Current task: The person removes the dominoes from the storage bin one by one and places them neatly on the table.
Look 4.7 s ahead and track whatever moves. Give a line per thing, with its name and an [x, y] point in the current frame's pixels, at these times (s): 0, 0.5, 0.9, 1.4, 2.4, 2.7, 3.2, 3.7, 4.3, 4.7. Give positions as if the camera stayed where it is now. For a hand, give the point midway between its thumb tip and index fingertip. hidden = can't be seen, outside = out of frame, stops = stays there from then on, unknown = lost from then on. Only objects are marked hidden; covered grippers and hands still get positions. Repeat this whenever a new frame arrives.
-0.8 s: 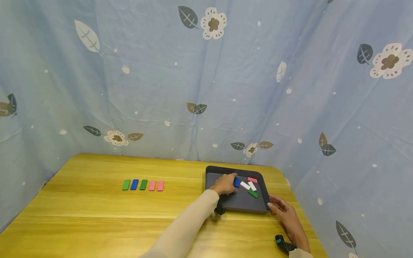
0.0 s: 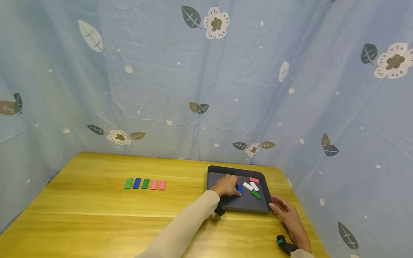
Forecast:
blue domino: [239, 189] [240, 185] [232, 184] [211, 178] [165, 179] [155, 183] [134, 192] [126, 195] [123, 198] [122, 197]
left hand: [238, 191] [239, 187] [230, 185] [210, 180] [164, 180] [152, 185] [132, 192] [123, 196] [121, 198] [120, 198]

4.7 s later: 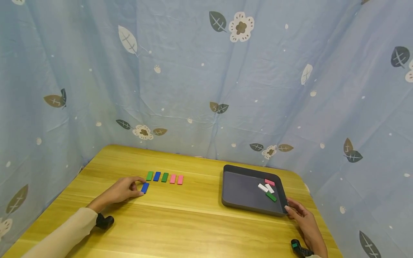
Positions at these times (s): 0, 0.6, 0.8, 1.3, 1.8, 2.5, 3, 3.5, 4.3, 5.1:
left hand: [142, 188] [153, 177] [168, 173] [196, 173] [218, 176] [246, 183] [259, 189] [263, 191] [259, 192] [260, 197]

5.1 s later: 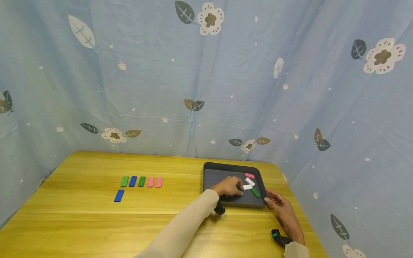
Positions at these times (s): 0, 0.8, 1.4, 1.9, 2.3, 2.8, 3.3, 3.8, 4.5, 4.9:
white domino: [247, 187] [251, 186] [250, 187] [247, 193] [246, 193] [244, 191] [240, 186] [233, 183] [215, 180] [200, 182]
left hand: [241, 192] [246, 189] [244, 191] [245, 192] [245, 194] [242, 192] [238, 188] [231, 185] [213, 182] [199, 183]

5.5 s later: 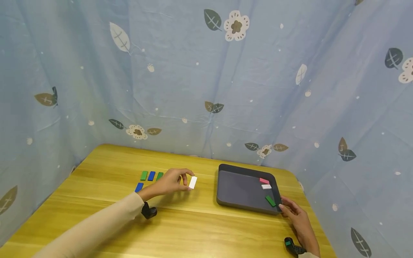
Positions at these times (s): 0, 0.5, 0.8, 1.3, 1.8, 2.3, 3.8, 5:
white domino: [193, 182] [177, 183] [168, 184] [155, 187] [148, 187] stops
left hand: [191, 184] [175, 185] [166, 185] [153, 187] [147, 188] [146, 189] [199, 180] [250, 192]

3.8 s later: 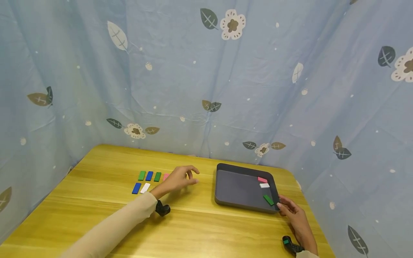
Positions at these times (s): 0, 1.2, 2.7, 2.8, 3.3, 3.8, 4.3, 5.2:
left hand: [197, 178] [248, 190] [265, 204] [265, 203] [266, 202] [264, 203] [262, 204] [265, 199]

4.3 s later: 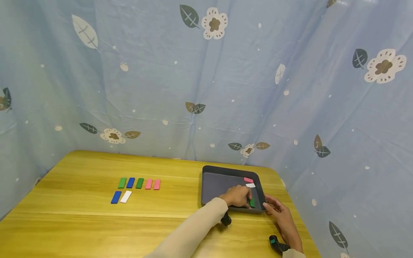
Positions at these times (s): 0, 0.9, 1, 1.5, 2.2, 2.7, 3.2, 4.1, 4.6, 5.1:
green domino: [252, 202] [251, 198] [251, 198] [249, 198] [240, 190] [235, 185] [222, 181] [196, 180] [182, 182] [169, 185]
left hand: [249, 205] [251, 199] [251, 199] [248, 199] [238, 192] [233, 187] [222, 183] [194, 183] [180, 185] [167, 187]

